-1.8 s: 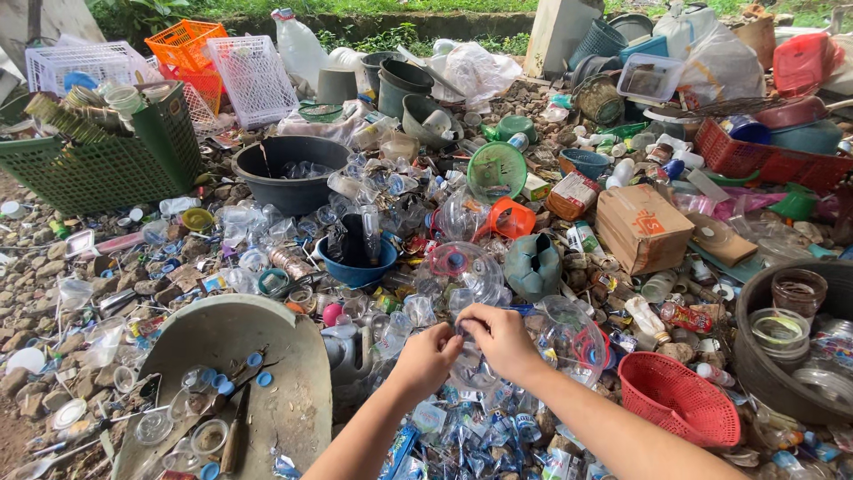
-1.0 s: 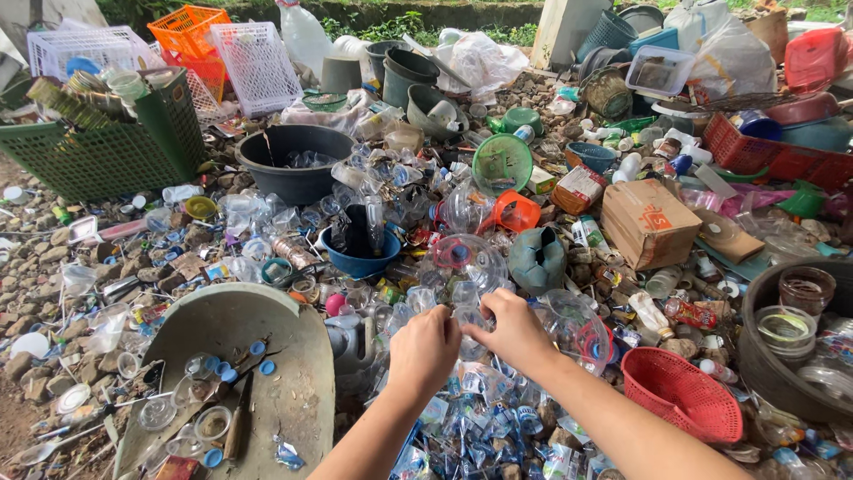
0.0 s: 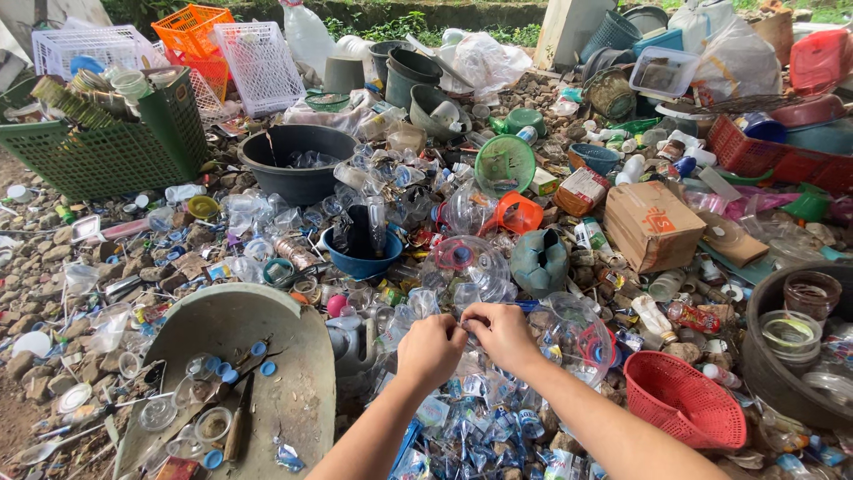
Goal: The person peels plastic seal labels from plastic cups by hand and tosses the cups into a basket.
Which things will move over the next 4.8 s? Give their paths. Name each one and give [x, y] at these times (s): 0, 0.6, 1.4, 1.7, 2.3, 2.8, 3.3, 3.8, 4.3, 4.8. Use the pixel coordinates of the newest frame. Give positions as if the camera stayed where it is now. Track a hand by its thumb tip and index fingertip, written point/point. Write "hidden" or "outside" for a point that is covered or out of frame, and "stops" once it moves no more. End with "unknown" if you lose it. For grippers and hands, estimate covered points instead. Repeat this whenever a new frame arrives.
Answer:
clear plastic cup: [465, 341] [455, 319] [461, 372] [461, 385] [455, 379] [439, 320] [439, 301] [437, 307] [410, 310] [396, 326]
left hand: [463, 330]/[458, 336] [449, 317]/[442, 328] [455, 352]/[444, 361] [458, 353]/[450, 362] [456, 341]/[452, 347] [466, 331]/[454, 370] [449, 330]/[450, 352] [442, 332]/[440, 347] [403, 337]/[395, 358] [401, 354]/[391, 379]
right hand: [471, 324]/[469, 319] [478, 311]/[490, 317] [465, 344]/[461, 335] [467, 353]/[472, 348] [470, 330]/[477, 343] [471, 310]/[473, 324] [460, 326]/[458, 335] [471, 325]/[478, 332] [496, 334]/[521, 352] [452, 343]/[441, 319]

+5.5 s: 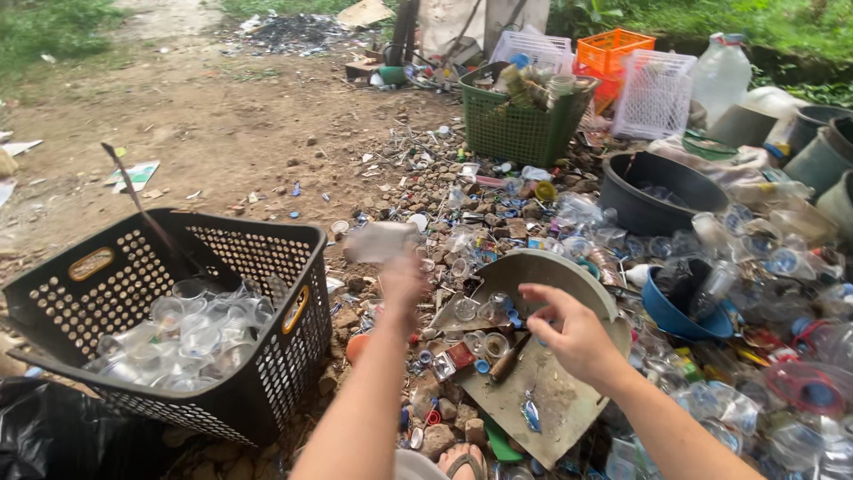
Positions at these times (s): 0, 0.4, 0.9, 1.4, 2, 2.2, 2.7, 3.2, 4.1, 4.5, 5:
clear plastic cup: hidden hidden hidden [667, 441] [668, 441] [673, 442] [707, 462] [779, 460] outside outside outside
left hand: [410, 247]/[417, 262] [476, 292]/[463, 283] [598, 420]/[597, 403] [612, 465]/[609, 456] outside [630, 475]/[625, 470] [681, 430]/[659, 445] [782, 471]/[762, 456] outside/[851, 479] outside/[843, 476] outside/[833, 478]
right hand: [533, 320]/[527, 284] [569, 354]/[562, 325] [676, 436]/[672, 414] [656, 462]/[658, 442] [675, 465]/[668, 451] [685, 467]/[677, 457] outside outside outside outside outside

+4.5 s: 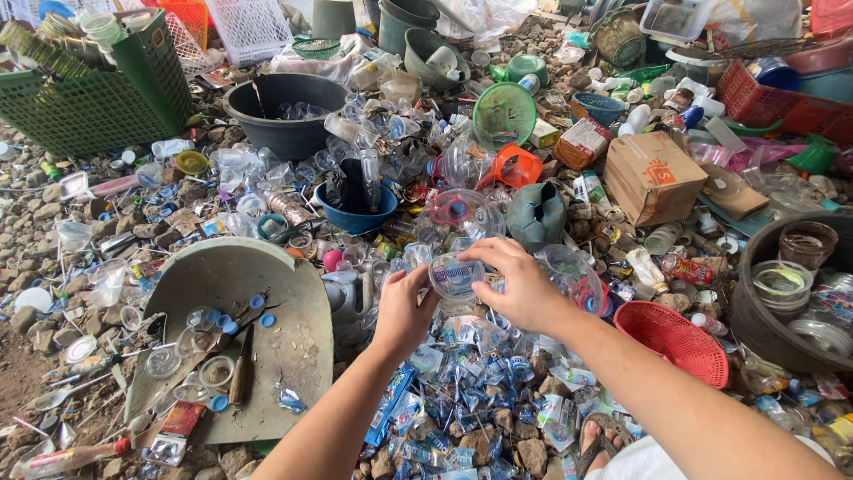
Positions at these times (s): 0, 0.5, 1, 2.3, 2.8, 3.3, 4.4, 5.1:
clear plastic cup: [454, 279] [455, 281] [445, 293] [400, 326] [418, 298] [457, 290] [473, 294] [468, 276]
left hand: [442, 290]/[443, 275] [439, 287]/[442, 279] [440, 316]/[426, 287] [406, 353]/[383, 309] [433, 322]/[399, 287] [480, 312]/[443, 261] [492, 331]/[469, 270] [489, 304]/[457, 253]
right hand: [475, 285]/[463, 259] [470, 307]/[462, 271] [456, 314]/[454, 282] [469, 424]/[472, 425] [453, 282]/[449, 253] [518, 224]/[515, 214] [478, 243]/[475, 243] [488, 221]/[490, 222]

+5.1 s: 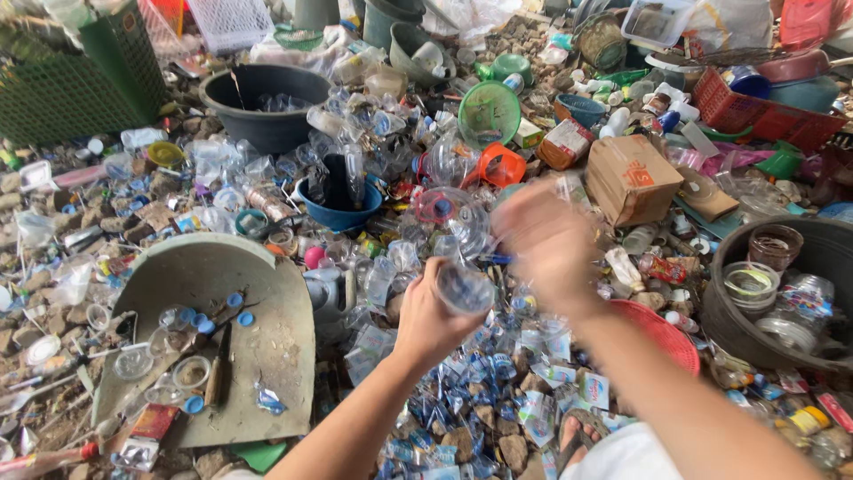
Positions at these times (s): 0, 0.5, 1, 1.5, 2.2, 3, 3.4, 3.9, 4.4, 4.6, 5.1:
clear plastic cup: [461, 289] [450, 294] [444, 295] [440, 301] [440, 297] [445, 296] [442, 299] [440, 314] [438, 313] [446, 316] [450, 319]
left hand: [484, 318]/[450, 266] [473, 319]/[441, 268] [463, 320]/[432, 270] [457, 325]/[433, 273] [461, 322]/[438, 276] [440, 287]/[430, 296] [438, 281]/[432, 294] [437, 289]/[430, 299] [441, 287]/[424, 281] [438, 298]/[425, 298] [447, 298]/[440, 306]
right hand: [484, 236]/[485, 236] [488, 266]/[488, 251] [463, 309]/[455, 295] [452, 312]/[447, 301] [454, 319]/[454, 307] [453, 310]/[456, 301] [447, 302]/[449, 294] [449, 312]/[448, 308] [462, 308]/[455, 306] [460, 304]/[453, 295] [452, 287]/[451, 282]

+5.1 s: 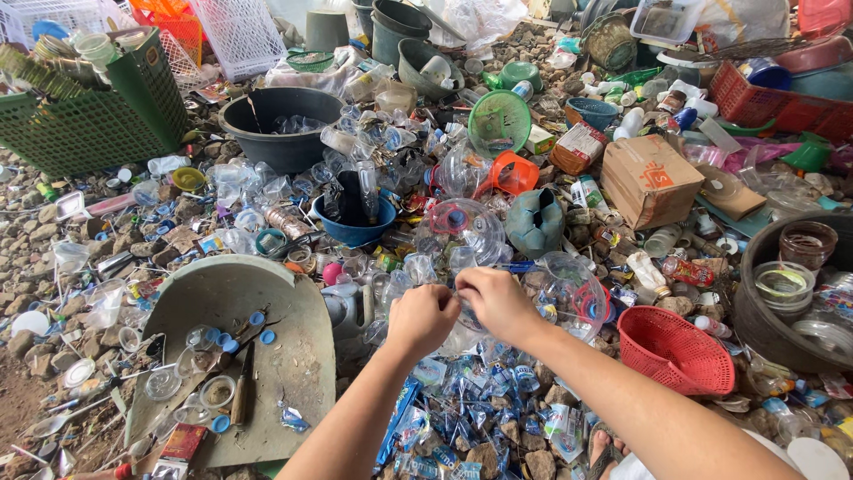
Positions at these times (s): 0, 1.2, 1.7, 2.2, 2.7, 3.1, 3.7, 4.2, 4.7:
clear plastic cup: [461, 324] [444, 287] [453, 321] [447, 333] [454, 302] [457, 311] [455, 305] [460, 307] [438, 300]
left hand: [457, 302]/[450, 311] [433, 283]/[423, 298] [454, 294]/[438, 317] [447, 310]/[445, 315] [439, 299]/[431, 316] [457, 309]/[440, 326] [442, 295]/[432, 310] [455, 300]/[445, 314] [441, 296]/[419, 310]
right hand: [462, 291]/[461, 286] [462, 279]/[472, 281] [457, 294]/[460, 293] [453, 306]/[455, 303] [480, 269]/[483, 267] [458, 287]/[458, 275] [488, 256]/[490, 252] [452, 288]/[457, 279] [448, 289]/[442, 280]

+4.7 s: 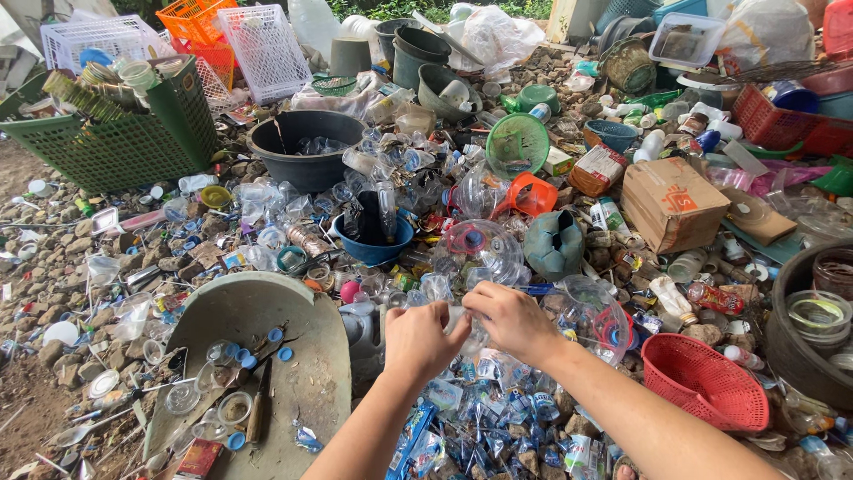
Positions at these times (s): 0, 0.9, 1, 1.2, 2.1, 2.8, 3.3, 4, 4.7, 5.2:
clear plastic cup: [462, 324] [483, 313] [483, 314] [482, 315] [502, 315] [472, 314] outside hidden hidden hidden
left hand: [465, 320]/[443, 334] [460, 310]/[450, 323] [459, 310]/[450, 320] [460, 310]/[452, 319] [429, 371]/[422, 343] [392, 369]/[376, 346] [80, 387]/[50, 387] [344, 373]/[339, 373] [424, 378]/[417, 371] [386, 369]/[383, 360]
right hand: [472, 314]/[467, 305] [527, 346]/[521, 333] [526, 347]/[523, 331] [523, 349]/[510, 330] [502, 297]/[503, 281] [464, 322]/[467, 280] outside [437, 295]/[442, 244] [547, 343]/[552, 311] [502, 356]/[502, 334]

